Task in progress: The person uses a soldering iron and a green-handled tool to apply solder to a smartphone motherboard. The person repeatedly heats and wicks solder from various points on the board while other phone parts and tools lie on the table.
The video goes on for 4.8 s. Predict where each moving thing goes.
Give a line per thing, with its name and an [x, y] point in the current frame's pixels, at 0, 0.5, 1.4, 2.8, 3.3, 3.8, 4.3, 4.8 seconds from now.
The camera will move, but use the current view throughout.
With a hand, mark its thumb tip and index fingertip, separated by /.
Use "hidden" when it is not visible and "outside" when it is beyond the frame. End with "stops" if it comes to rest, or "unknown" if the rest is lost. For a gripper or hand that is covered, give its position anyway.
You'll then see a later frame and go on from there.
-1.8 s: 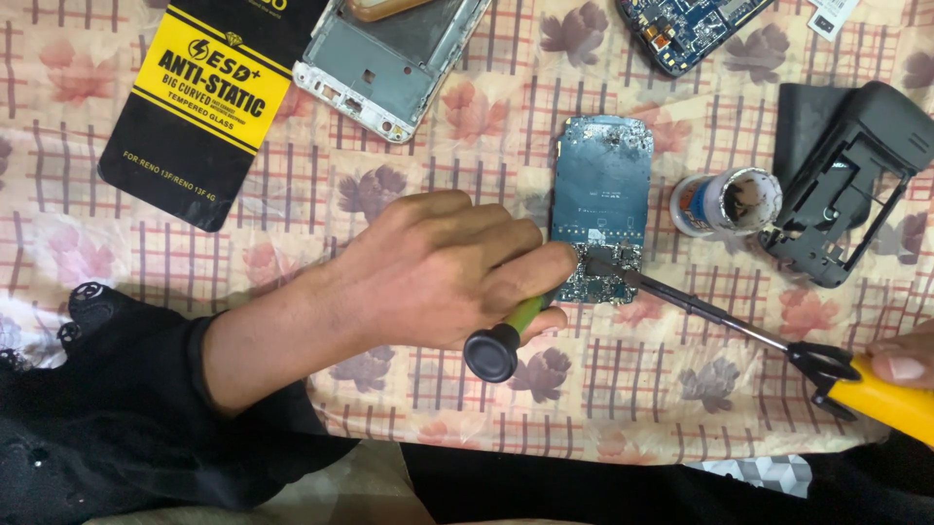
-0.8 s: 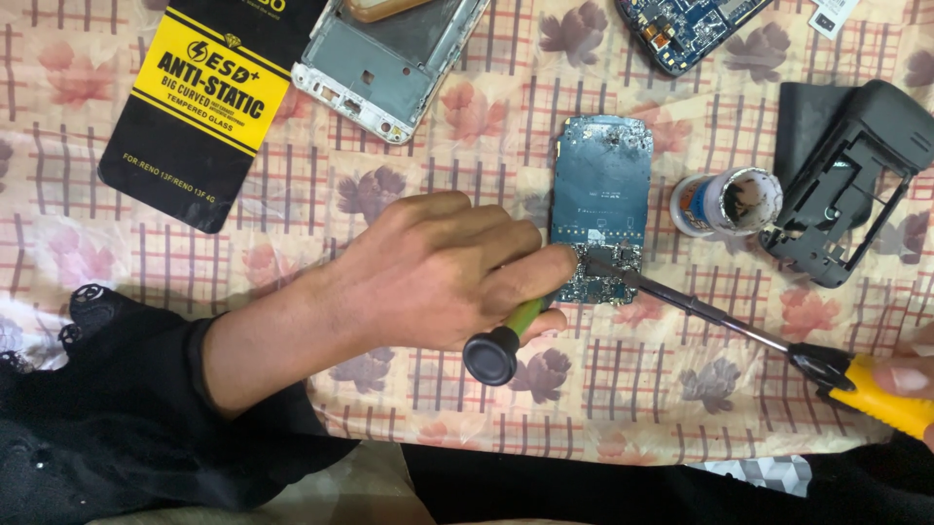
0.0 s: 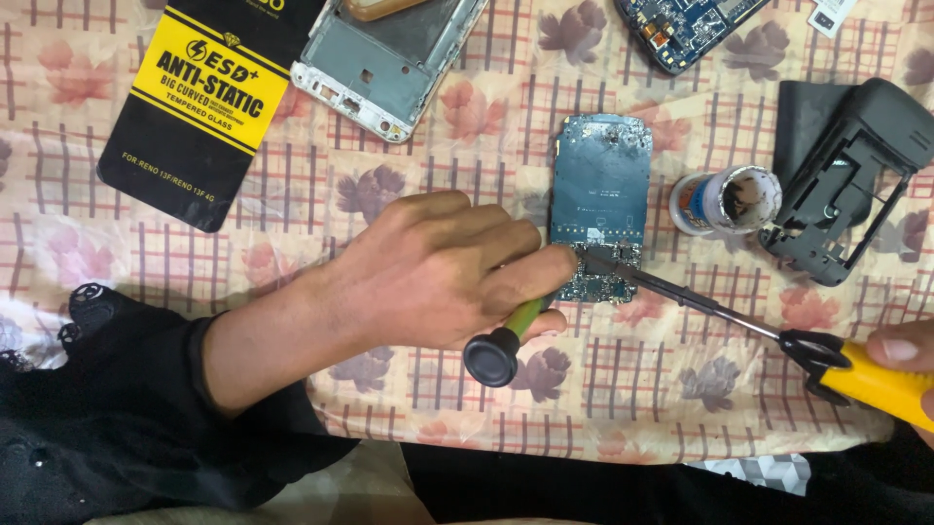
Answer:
yellow-handled soldering iron: [804, 349] [820, 354] [817, 363] [812, 367] [812, 374] [806, 374] [808, 377] [808, 388]
green screwdriver with black cap: [518, 322] [519, 319] [519, 323] [516, 330] [514, 305] [517, 301] [516, 309] [520, 308]
left hand: [570, 317]/[536, 270] [571, 303]/[529, 268] [568, 310]/[534, 270] [559, 299]/[516, 280] [561, 303]/[519, 260] [561, 302]/[513, 262] [560, 304]/[513, 263] [568, 311]/[520, 263]
right hand: [868, 348]/[858, 313] [867, 346]/[860, 312] [864, 340]/[864, 309] [857, 332]/[867, 305] [855, 329]/[869, 303] [853, 325]/[870, 302] [851, 322]/[870, 300] [848, 317]/[871, 298]

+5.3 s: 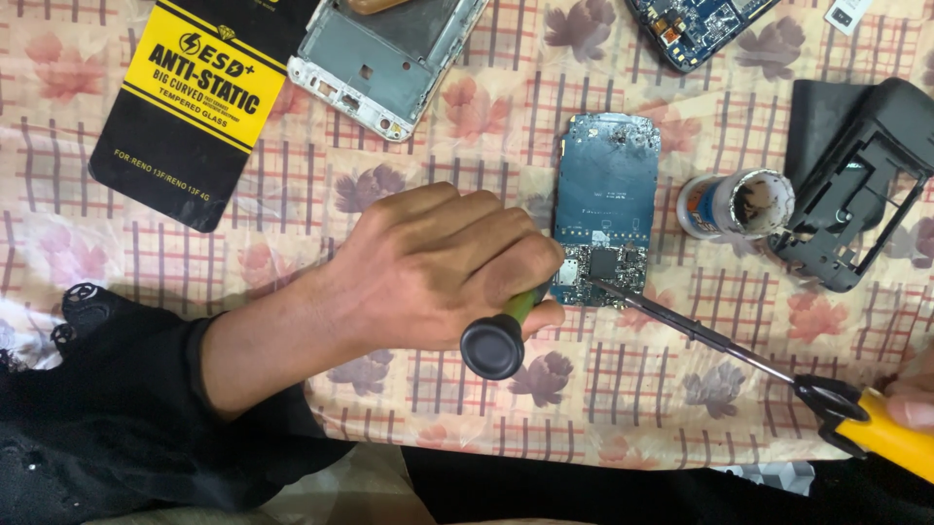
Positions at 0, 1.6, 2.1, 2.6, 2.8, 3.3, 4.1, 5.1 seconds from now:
yellow-handled soldering iron: [819, 394] hidden [863, 285] [827, 444] [797, 452] [775, 439] [770, 435] [761, 429]
green screwdriver with black cap: [520, 308] [508, 323] [497, 344] [474, 326] [475, 329] [476, 316] [490, 319] [490, 320]
left hand: [569, 311]/[516, 265] [552, 322]/[537, 283] [545, 327]/[526, 295] [527, 318]/[502, 283] [527, 318]/[500, 281] [533, 305]/[508, 276] [531, 310]/[522, 273] [536, 312]/[523, 274]

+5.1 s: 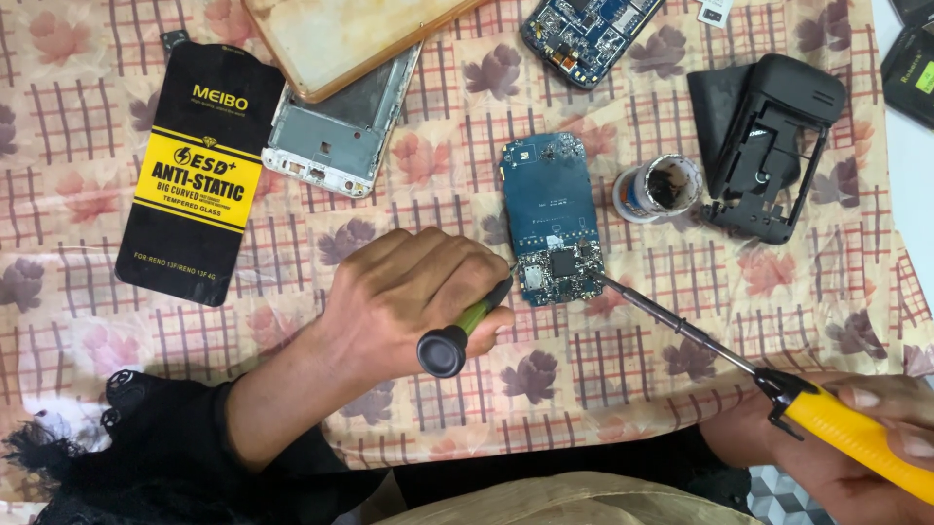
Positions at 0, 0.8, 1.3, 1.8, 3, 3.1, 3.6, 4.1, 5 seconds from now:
yellow-handled soldering iron: [776, 386] [790, 393] [791, 390] [797, 392] [811, 395] [809, 398] stops
right hand: [867, 421]/[890, 423] [898, 431]/[874, 419] [891, 417]/[878, 420] [897, 425]/[885, 428] [929, 440]/[911, 442] [909, 434]/[892, 436] stops

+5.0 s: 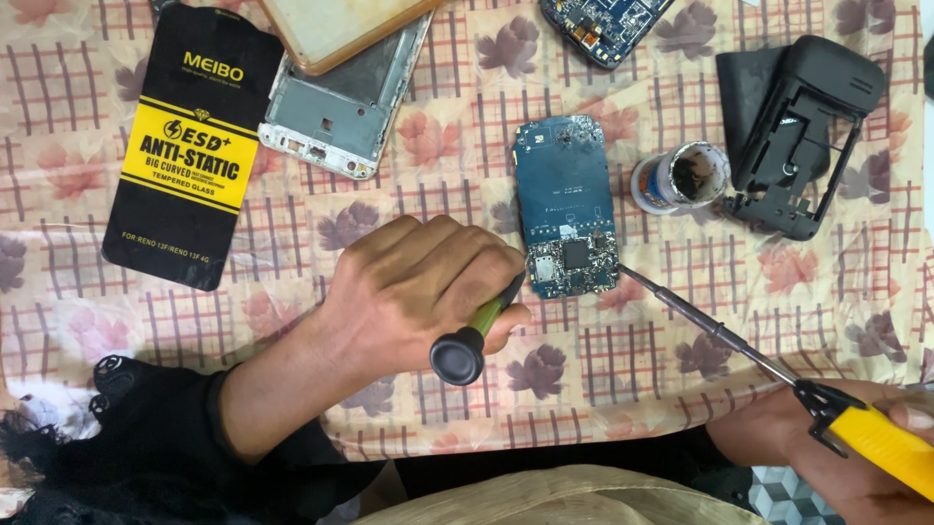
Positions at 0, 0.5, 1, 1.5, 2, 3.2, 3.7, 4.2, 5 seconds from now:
yellow-handled soldering iron: [816, 400] [820, 402] [811, 401] [809, 407] [815, 415] [810, 436] [813, 430] [809, 431] [816, 431]
right hand: [912, 438]/[893, 434] [909, 437]/[888, 433] [909, 435]/[888, 431] [907, 433]/[887, 427] [911, 440]/[897, 436] outside/[927, 454] outside/[916, 454] outside/[932, 462] outside/[921, 455]

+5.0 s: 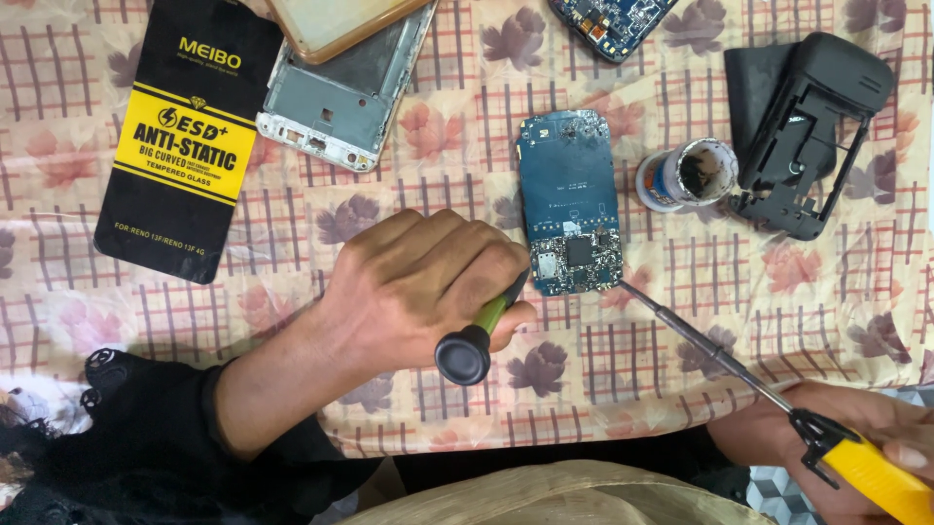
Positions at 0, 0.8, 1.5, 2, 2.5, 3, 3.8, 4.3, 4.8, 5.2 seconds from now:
yellow-handled soldering iron: [810, 427] [810, 431] [800, 423] [799, 419] [797, 412] [800, 414] [799, 417] [809, 417] stops
left hand: [541, 300]/[502, 266] [536, 296]/[500, 267] [537, 292]/[497, 269] [540, 298]/[496, 271] [539, 297]/[498, 273] [538, 290]/[499, 269] [545, 308]/[496, 271] [548, 318]/[495, 276] stops
right hand: outside/[912, 451] [929, 430]/[913, 446] [918, 425]/[921, 451] [924, 417]/[928, 451] [918, 434]/[928, 464] [895, 467]/[909, 454] [914, 422]/[927, 459] [906, 424]/[918, 457] [912, 432]/[916, 455] [917, 434]/[914, 454]

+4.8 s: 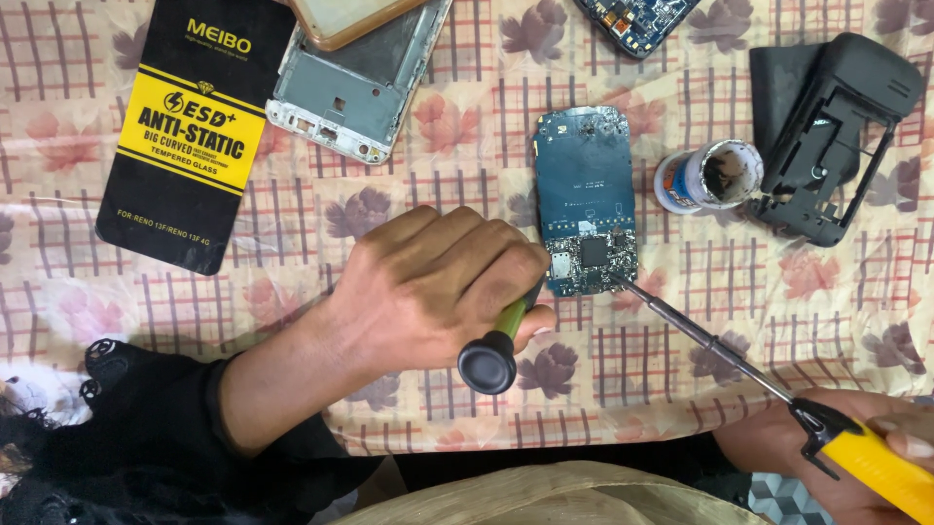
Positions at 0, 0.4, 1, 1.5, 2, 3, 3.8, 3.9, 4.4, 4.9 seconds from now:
yellow-handled soldering iron: [811, 417] [810, 421] [809, 417] [818, 422] [814, 422] [807, 425] [793, 424] [793, 424] [791, 422] [790, 417]
right hand: [912, 433]/[915, 456] [917, 436]/[913, 455] [910, 436]/[915, 466] [928, 434]/[923, 453] [912, 434]/[923, 466] [908, 437]/[867, 459] [881, 445]/[834, 468] stops

